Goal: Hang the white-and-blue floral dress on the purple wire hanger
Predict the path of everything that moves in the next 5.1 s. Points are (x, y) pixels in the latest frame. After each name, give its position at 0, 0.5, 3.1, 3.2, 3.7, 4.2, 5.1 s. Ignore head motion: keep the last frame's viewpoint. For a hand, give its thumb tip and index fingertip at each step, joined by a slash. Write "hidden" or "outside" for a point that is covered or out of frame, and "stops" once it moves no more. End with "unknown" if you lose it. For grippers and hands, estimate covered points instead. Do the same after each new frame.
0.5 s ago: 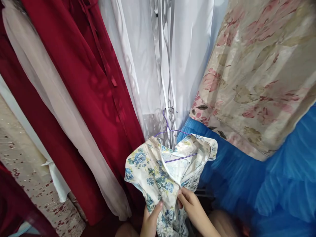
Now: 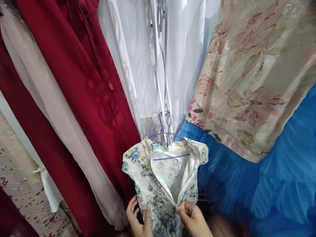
white-and-blue floral dress: (163, 184) (169, 174) (216, 189) (207, 177) (182, 176) (172, 176) (139, 212)
purple wire hanger: (164, 140) (164, 140) (164, 140) (164, 140) (164, 140) (163, 137) (135, 175)
left hand: (150, 204)/(141, 197) (178, 213)/(179, 216) (176, 203)/(169, 208) (174, 195)/(169, 201) (139, 178)/(139, 180) (134, 140)/(132, 134) (172, 145)/(177, 150)
right hand: (175, 203)/(182, 218) (170, 177)/(175, 187) (222, 162)/(225, 164) (213, 140)/(217, 142) (192, 142)/(183, 138) (193, 147)/(186, 143) (184, 167)/(179, 168)

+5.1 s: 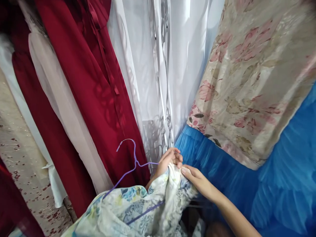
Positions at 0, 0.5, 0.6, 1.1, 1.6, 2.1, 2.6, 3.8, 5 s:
white-and-blue floral dress: (138, 211) (182, 179) (176, 184) (172, 186) (175, 185) (179, 175) (175, 180) (187, 181) outside
purple wire hanger: (136, 174) (181, 132) (173, 135) (174, 145) stops
left hand: (171, 149)/(176, 153) (141, 169)/(149, 167) (146, 178)/(145, 175) (155, 197)/(154, 195) (172, 214)/(171, 207) (176, 200)/(176, 202) (185, 230)/(195, 228) (145, 172)/(147, 169) (162, 232)/(150, 234)
right hand: (183, 170)/(178, 171) (227, 151)/(224, 151) (221, 149)/(217, 149) (181, 199)/(180, 208) (174, 206)/(179, 219) (173, 197)/(178, 208) (181, 150)/(181, 157) (188, 195)/(187, 202) (209, 235)/(213, 236)

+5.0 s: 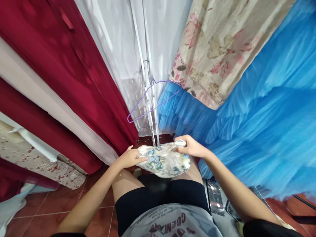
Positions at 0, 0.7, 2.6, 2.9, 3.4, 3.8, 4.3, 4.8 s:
white-and-blue floral dress: (163, 160) (149, 127) (168, 130) (161, 131) (151, 131) (144, 131) (147, 131) (152, 122)
purple wire hanger: (155, 95) (155, 95) (152, 95) (149, 93) (145, 89) (138, 83) stops
left hand: (146, 158)/(138, 161) (131, 103)/(132, 108) (139, 111)/(134, 96) unknown
right hand: (175, 149)/(178, 149) (164, 109)/(165, 113) (195, 125)/(185, 119) (177, 165)/(161, 152) (169, 163)/(162, 162) (152, 139)/(157, 147) (151, 142)/(152, 147) (152, 144)/(151, 151)

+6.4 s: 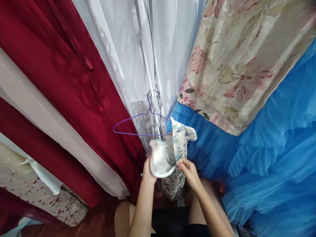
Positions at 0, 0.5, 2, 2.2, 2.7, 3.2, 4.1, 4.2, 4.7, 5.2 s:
white-and-blue floral dress: (173, 155) (188, 183) (166, 144) (165, 141) (133, 206) (177, 158) (169, 155) (167, 162) (157, 158) (159, 158)
purple wire hanger: (148, 122) (148, 122) (154, 111) (145, 111) (137, 161) (182, 114) (165, 114) (160, 120) (159, 119) (163, 119)
left hand: (155, 151)/(158, 154) (185, 176)/(189, 173) (136, 124)/(132, 125) (132, 124)/(130, 127) (158, 147)/(158, 142) (133, 142)/(147, 139) (149, 163)/(146, 158) (145, 162)/(141, 159) (147, 173)/(146, 170) (153, 175)/(152, 171)
right hand: (176, 161)/(178, 168) (189, 172)/(191, 178) (191, 109)/(196, 115) (187, 106)/(182, 113) (175, 145)/(174, 145) (223, 125)/(221, 129) (214, 123)/(212, 126) (207, 127)/(206, 132) (179, 167)/(178, 169) (165, 172)/(165, 174)

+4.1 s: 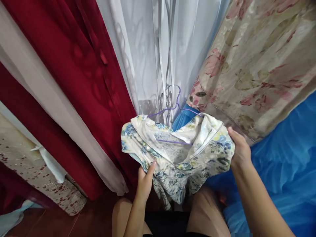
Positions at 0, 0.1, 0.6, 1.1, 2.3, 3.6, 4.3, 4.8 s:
white-and-blue floral dress: (175, 158) (173, 165) (162, 160) (164, 159) (174, 153) (172, 152) (184, 166) (198, 197)
purple wire hanger: (176, 115) (172, 121) (171, 120) (167, 126) stops
left hand: (154, 163)/(151, 158) (149, 162)/(145, 158) (150, 173)/(149, 169) (157, 176)/(155, 171) (174, 192)/(173, 185) (161, 126)/(162, 128) (155, 162)/(156, 167) (196, 178)/(198, 174)
right hand: (227, 129)/(224, 133) (219, 134)/(217, 138) (184, 172)/(183, 173) (169, 174)/(169, 176) (174, 191)/(179, 203) (174, 144)/(177, 150) (192, 171)/(192, 181) (199, 192)/(196, 193)

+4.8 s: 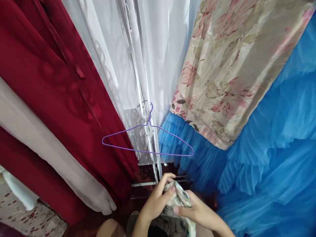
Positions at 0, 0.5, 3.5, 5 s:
white-and-blue floral dress: (177, 211) (173, 172) (146, 183) (147, 168)
left hand: (176, 190)/(178, 185) (149, 183)/(149, 191) (121, 210)/(135, 198) (161, 213)/(167, 199)
right hand: (176, 205)/(175, 207) (178, 135)/(183, 139) (167, 213)/(169, 221) (149, 138)/(145, 143)

